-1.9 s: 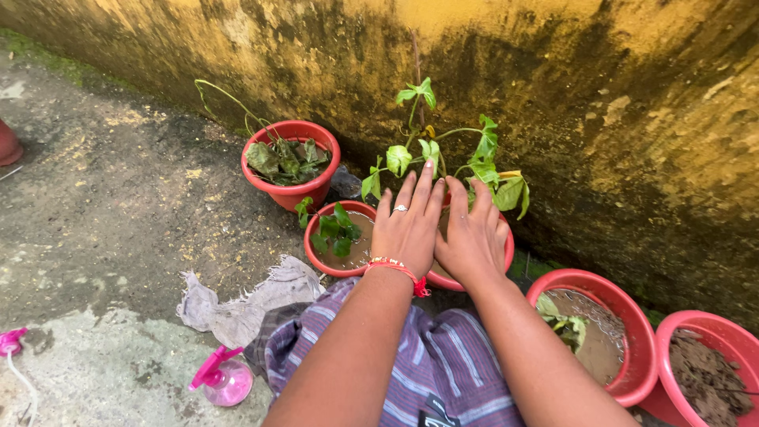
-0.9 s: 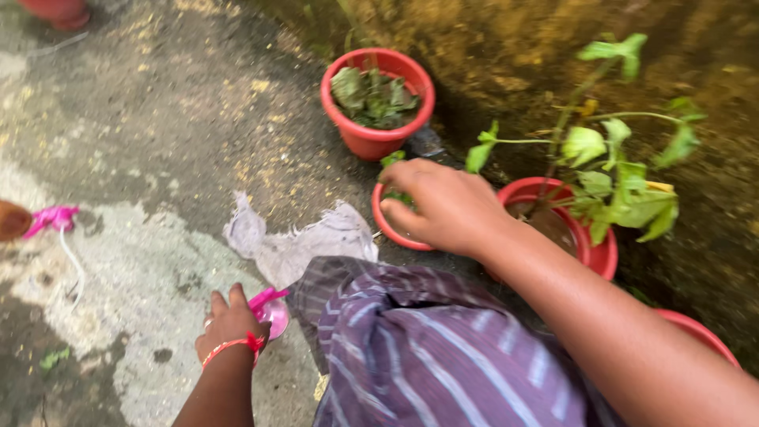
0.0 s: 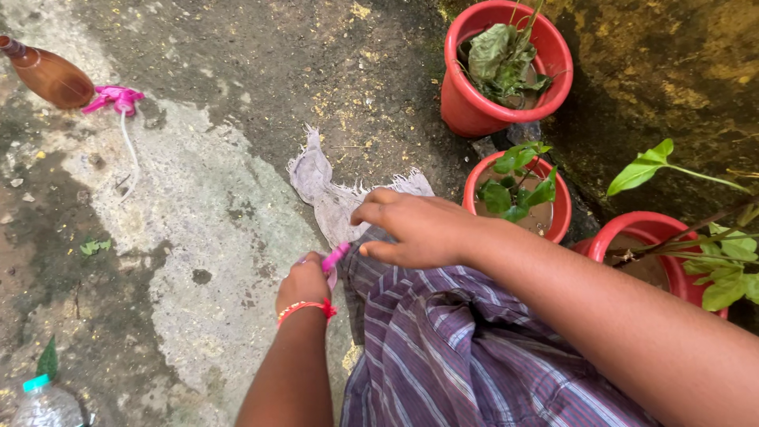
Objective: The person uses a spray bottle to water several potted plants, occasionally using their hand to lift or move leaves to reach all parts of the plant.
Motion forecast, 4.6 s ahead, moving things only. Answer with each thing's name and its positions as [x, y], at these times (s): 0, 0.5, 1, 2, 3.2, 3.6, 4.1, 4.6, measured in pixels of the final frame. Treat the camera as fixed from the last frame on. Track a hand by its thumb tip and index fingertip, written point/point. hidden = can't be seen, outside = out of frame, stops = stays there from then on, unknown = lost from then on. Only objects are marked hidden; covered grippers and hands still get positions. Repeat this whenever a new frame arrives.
pink spray bottle: [328, 268] [399, 198] outside outside outside outside outside outside
tall plant with light green leaves: [712, 231] [712, 231] [712, 231] [712, 231] [712, 231] outside outside outside
left hand: [322, 270]/[318, 265] [394, 173]/[372, 173] outside [750, 142]/[674, 136] [752, 163]/[682, 164] outside/[735, 182] outside outside
right hand: [366, 254]/[356, 222] [417, 236]/[403, 130] outside outside outside outside outside outside

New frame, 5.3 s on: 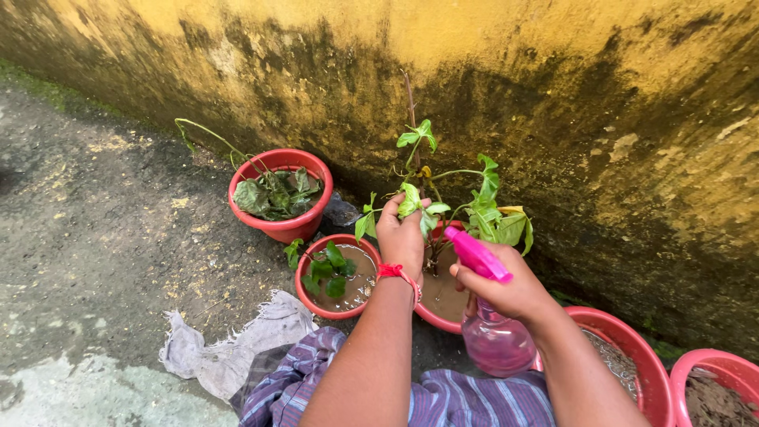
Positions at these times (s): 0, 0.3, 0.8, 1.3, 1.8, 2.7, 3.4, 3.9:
left hand: [419, 208]/[413, 191] [422, 212]/[419, 193] [415, 207]/[415, 201] [427, 215]/[404, 201] [436, 233]/[436, 204] [431, 231]/[430, 199] [423, 230]/[406, 193] [428, 230]/[419, 196]

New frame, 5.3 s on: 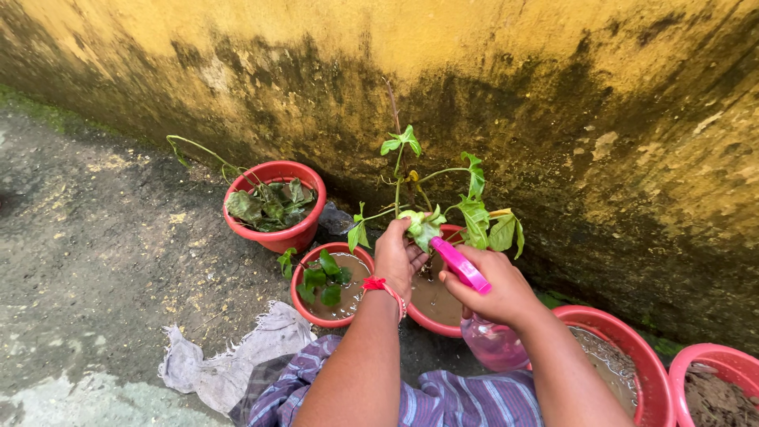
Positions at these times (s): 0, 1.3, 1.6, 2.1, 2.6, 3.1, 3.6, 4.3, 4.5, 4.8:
pink spray bottle: [489, 325] [524, 332] [559, 344] [564, 349] [534, 336] [512, 333] [513, 331] [506, 329] [511, 330] [516, 330]
left hand: [403, 219]/[424, 214] [391, 247]/[401, 244] [460, 239]/[457, 246] [490, 240]/[456, 230] [437, 255]/[442, 245] [435, 254]/[430, 247] [430, 264]/[430, 248] [423, 245]/[414, 241] stops
right hand: [441, 279]/[451, 278] [479, 278]/[488, 269] [518, 289]/[525, 287] [517, 301]/[517, 286] [486, 287]/[490, 284] [465, 287]/[468, 281] [468, 286]/[470, 279] [463, 290]/[464, 290] [466, 293]/[470, 291] [471, 290]/[473, 285]

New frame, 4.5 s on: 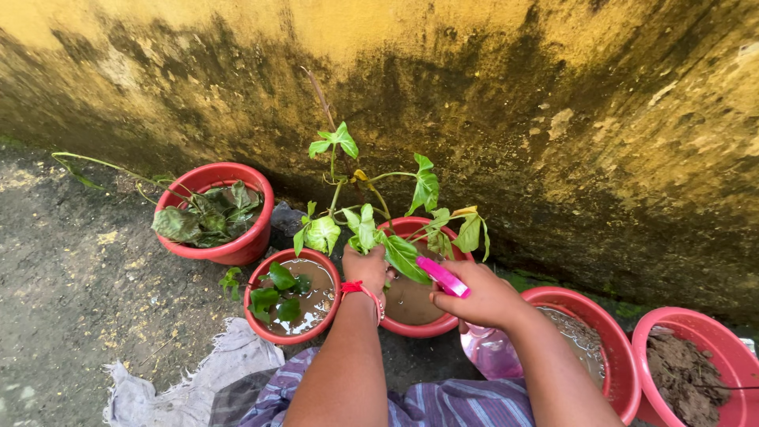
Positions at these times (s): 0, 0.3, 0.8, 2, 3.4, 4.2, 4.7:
pink spray bottle: [484, 333] [489, 333] [492, 336] [491, 338] [498, 341] [492, 334] [492, 323]
left hand: [383, 245]/[371, 238] [387, 247]/[372, 235] [395, 247]/[384, 232] [397, 249]/[394, 228] [400, 250]/[394, 230] [403, 249]/[394, 244] [406, 248]/[400, 238]
right hand: [434, 300]/[438, 295] [439, 296]/[440, 288] [440, 303]/[446, 291] [438, 306]/[445, 293] [443, 318]/[444, 304] [440, 294]/[441, 287] [446, 271]/[458, 266]

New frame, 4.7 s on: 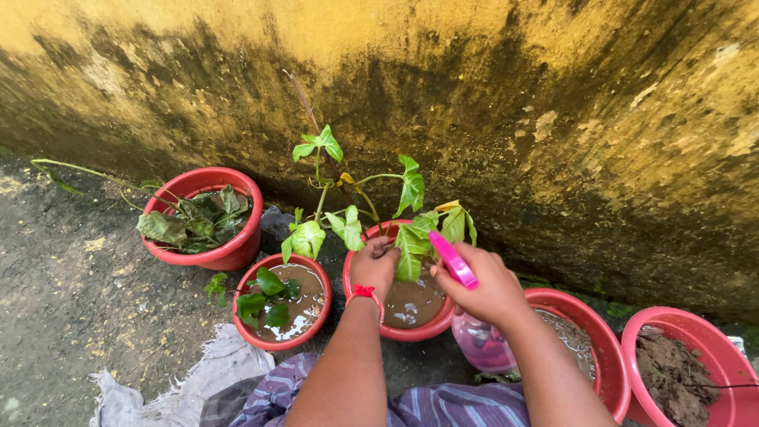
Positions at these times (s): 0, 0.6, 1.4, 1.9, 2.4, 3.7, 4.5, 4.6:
pink spray bottle: [479, 323] [516, 337] [475, 334] [479, 330] [480, 333] [518, 335] [494, 328] [497, 327]
left hand: [396, 250]/[390, 241] [420, 195]/[392, 178] [402, 242]/[405, 230] [401, 244]/[404, 227] [402, 245]/[404, 228] [441, 241]/[406, 219] [443, 240]/[431, 218] [448, 242]/[435, 202]
right hand: [432, 272]/[445, 267] [468, 292]/[472, 282] [423, 293]/[428, 267] [430, 285]/[438, 276] [429, 291]/[431, 284] [471, 285]/[482, 281] [446, 283]/[455, 278] [445, 282]/[456, 279]

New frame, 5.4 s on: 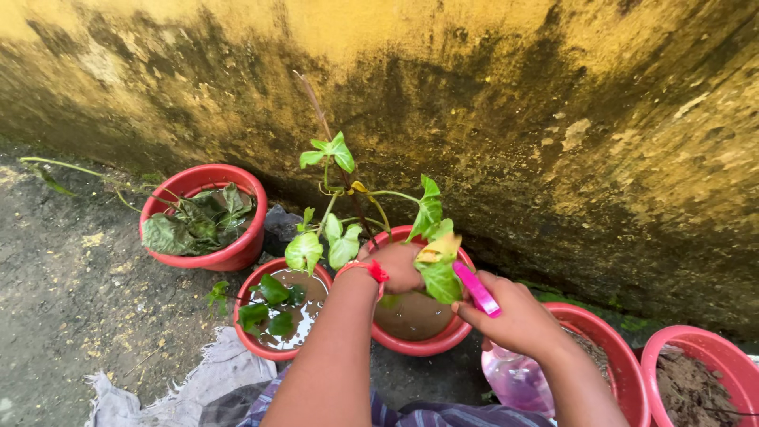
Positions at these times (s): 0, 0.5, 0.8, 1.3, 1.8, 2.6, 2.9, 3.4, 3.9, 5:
pink spray bottle: [510, 358] [497, 358] [490, 366] [490, 361] [499, 365] [500, 362] [492, 369] [490, 365] [473, 363] [482, 368]
tall plant with light green leaves: [374, 217] [377, 216] [373, 218] [375, 216] [372, 214] [374, 217] [375, 217] [382, 205] [370, 214] [389, 217]
left hand: [431, 288]/[435, 264] [438, 259]/[443, 234] [434, 268]/[429, 244] [429, 271]/[426, 250] [425, 279]/[425, 256] [428, 292]/[429, 262] [438, 286]/[435, 245] [410, 254]/[405, 217] [263, 207]/[216, 197] [388, 240]/[391, 245]
right hand: [452, 306]/[467, 298] [444, 303]/[453, 284] [435, 317]/[454, 288] [442, 329]/[443, 289] [456, 333]/[463, 308] [454, 319]/[462, 294] [445, 339]/[453, 311] [446, 327]/[456, 302] [425, 330]/[432, 298] [436, 341]/[435, 309]

